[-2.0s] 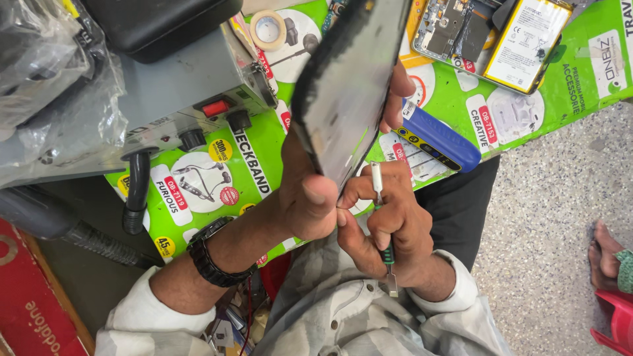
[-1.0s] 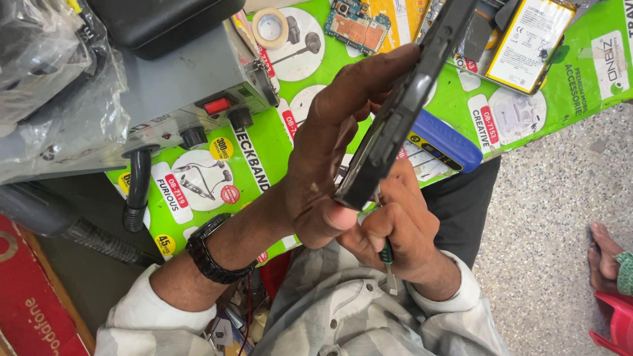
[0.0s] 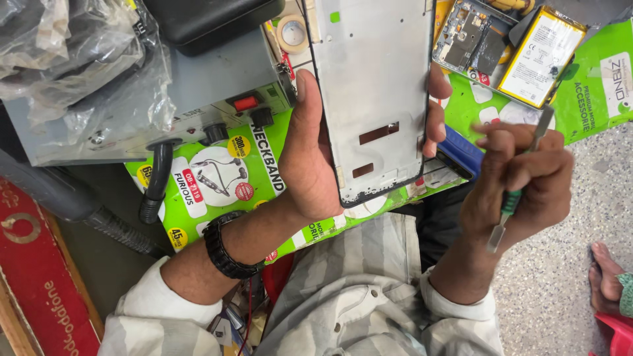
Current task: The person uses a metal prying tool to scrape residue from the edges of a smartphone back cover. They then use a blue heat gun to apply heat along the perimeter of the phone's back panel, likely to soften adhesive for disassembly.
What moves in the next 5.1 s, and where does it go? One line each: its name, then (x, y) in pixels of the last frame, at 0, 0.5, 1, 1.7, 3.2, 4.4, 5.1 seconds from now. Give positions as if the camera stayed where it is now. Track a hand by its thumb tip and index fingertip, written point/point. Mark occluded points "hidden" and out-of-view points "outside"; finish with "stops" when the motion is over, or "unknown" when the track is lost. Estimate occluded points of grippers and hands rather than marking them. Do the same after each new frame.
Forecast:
silver phone frame with black rim: hidden hidden (427, 99) (370, 186) (386, 151) (398, 114) (402, 77)
metal pry tool with green grip: (519, 183) (404, 242) (482, 190) (435, 103) stops
blue handheld electric tool: (459, 153) (459, 153) (459, 153) (459, 153) hidden outside outside
blue-grey phone back cover: hidden (521, 13) (521, 13) (521, 13) (521, 13) (521, 13) (495, 18)
left hand: (294, 77)/(422, 91) (326, 110)/(421, 98) (361, 106)/(373, 74) (327, 167)/(313, 129) (321, 147)/(321, 125) (360, 197)/(406, 117) (371, 179)/(401, 131)
right hand: (497, 133)/(520, 168) (349, 206)/(394, 237) (456, 159)/(470, 174) (462, 133)/(483, 106) unknown

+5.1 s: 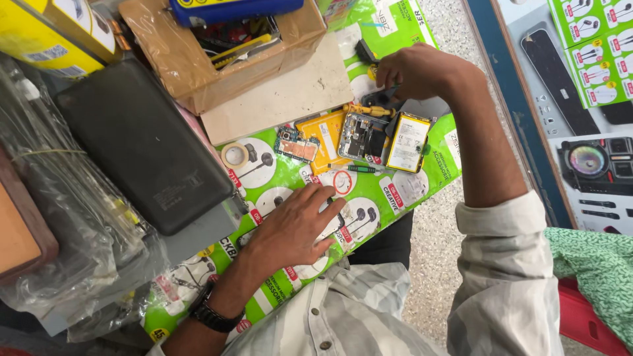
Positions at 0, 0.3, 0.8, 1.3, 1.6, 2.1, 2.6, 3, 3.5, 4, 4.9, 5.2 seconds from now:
silver phone frame with black rim: (324, 220) (329, 219) (300, 247) stops
blue handheld electric tool: (235, 8) (235, 8) (235, 8) (235, 8) (235, 8) (235, 8) (235, 8) (235, 8) (235, 8) (292, 119) (347, 226) (340, 230)
blue-grey phone back cover: (386, 100) (387, 96) (417, 49) (342, 151) (337, 155) (317, 169) (318, 166) (304, 185) (312, 202) (282, 196) (312, 121) (300, 125)
left hand: (329, 246)/(341, 204) (331, 238)/(339, 198) (334, 218)/(327, 181) (308, 186)/(318, 169) (311, 190)/(315, 177) (317, 191)/(318, 174) (313, 192)/(313, 175) (301, 184)/(309, 198) (310, 191)/(311, 175) (286, 191)/(309, 174) (271, 120)/(352, 116) (258, 133)/(337, 118)
right hand: (399, 98)/(381, 83) (388, 81)/(372, 78) (438, 50)/(438, 36) (378, 157)/(381, 142) (368, 154)/(369, 147) (327, 159)/(330, 152) (330, 157)/(331, 153) (384, 160)/(378, 160) (355, 108)/(381, 90) (284, 64)/(288, 49) (363, 227)/(337, 204) (349, 230)/(330, 208)

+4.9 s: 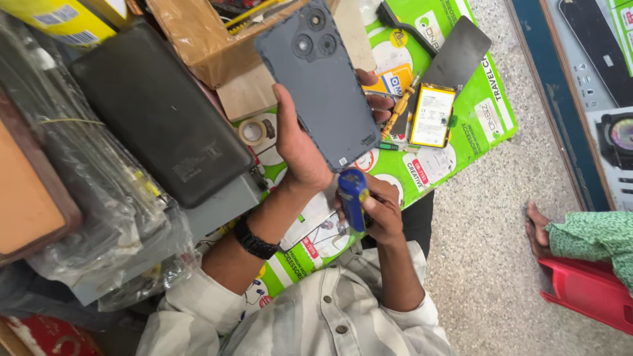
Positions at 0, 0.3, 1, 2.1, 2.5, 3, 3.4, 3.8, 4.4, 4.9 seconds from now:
blue handheld electric tool: (353, 198) (346, 202) stops
blue-grey phone back cover: (316, 84) (304, 88) (302, 100) (297, 98) (298, 98) (301, 97) (305, 98) stops
left hand: (272, 84)/(361, 79) (258, 97)/(344, 81) (266, 90)/(341, 61) (256, 90)/(336, 62) (257, 89)/(337, 62) (259, 85)/(342, 63) stops
right hand: (370, 201)/(343, 179) (356, 205)/(336, 182) (350, 210)/(336, 180) (349, 207)/(336, 176) stops

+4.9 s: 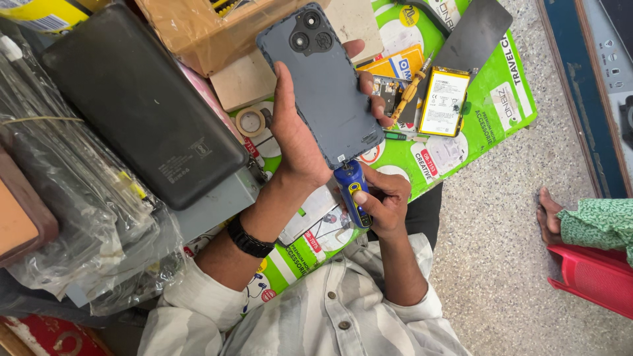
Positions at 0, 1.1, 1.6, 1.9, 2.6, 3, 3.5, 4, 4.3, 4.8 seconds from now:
right hand: (359, 195)/(349, 165) (358, 193)/(349, 163) (360, 191)/(352, 160) (362, 191)/(352, 161) (366, 190)/(356, 160) (365, 188)/(355, 159) (368, 186)/(359, 157) (361, 187)/(357, 159) (365, 186)/(359, 157) (367, 185)/(360, 157)

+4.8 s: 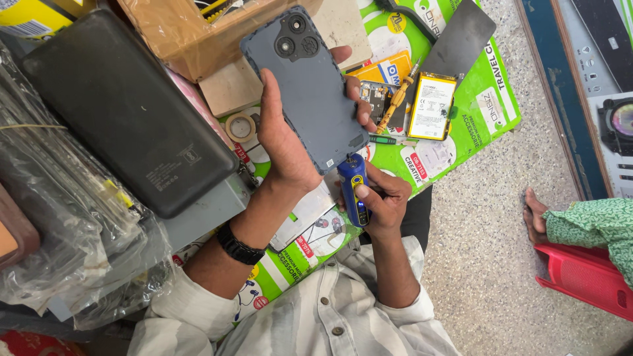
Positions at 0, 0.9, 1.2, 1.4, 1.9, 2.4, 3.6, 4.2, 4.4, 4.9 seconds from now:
blue handheld electric tool: (355, 189) (353, 189) (359, 182) (360, 182) (358, 183) (360, 182) (360, 180) (353, 168) (347, 153) (357, 140)
blue-grey phone back cover: (305, 89) (322, 78) (336, 67) (346, 65) (345, 69) (335, 68) (336, 66) (302, 57) (284, 59) (276, 54)
left hand: (257, 70)/(346, 57) (330, 82)/(365, 55) (361, 101)/(355, 81) (362, 101)/(348, 85) (358, 104)/(347, 87) (357, 102)/(344, 88) (355, 99)/(344, 87) (330, 90)/(318, 79) (316, 87)/(302, 76) (303, 83)/(290, 67)
right hand: (360, 190)/(352, 161) (360, 187)/(355, 159) (365, 181)/(358, 155) (365, 179)/(360, 154) (360, 179)/(361, 154) (363, 178)/(362, 153) (363, 177)/(363, 151) (353, 169)/(354, 141) (350, 158)/(351, 129) (360, 139)/(353, 112)

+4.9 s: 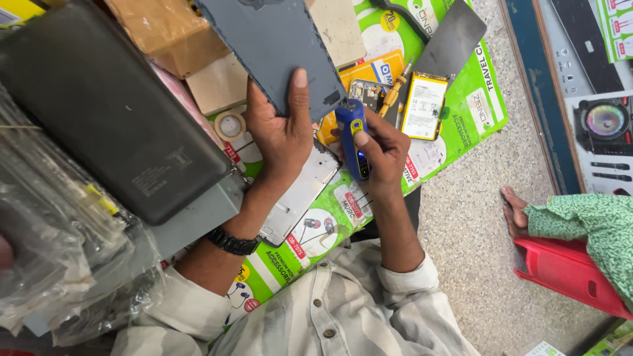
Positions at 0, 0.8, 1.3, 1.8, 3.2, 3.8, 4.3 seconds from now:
blue handheld electric tool: (354, 138) (344, 133) (344, 119) (343, 128) (348, 125) stops
blue-grey phone back cover: (274, 47) (256, 18) (307, 14) (309, 25) (296, 24) (293, 24) (301, 25)
left hand: (301, 79)/(287, 62) (309, 78)/(298, 74) (299, 74)/(297, 70) (313, 80)/(306, 76) (319, 86)/(310, 84) stops
right hand: (357, 137)/(350, 109) (344, 137)/(352, 108) (346, 119)/(357, 93) (342, 129)/(355, 101) (344, 128)/(360, 98) (347, 129)/(362, 99) (349, 128)/(364, 99)

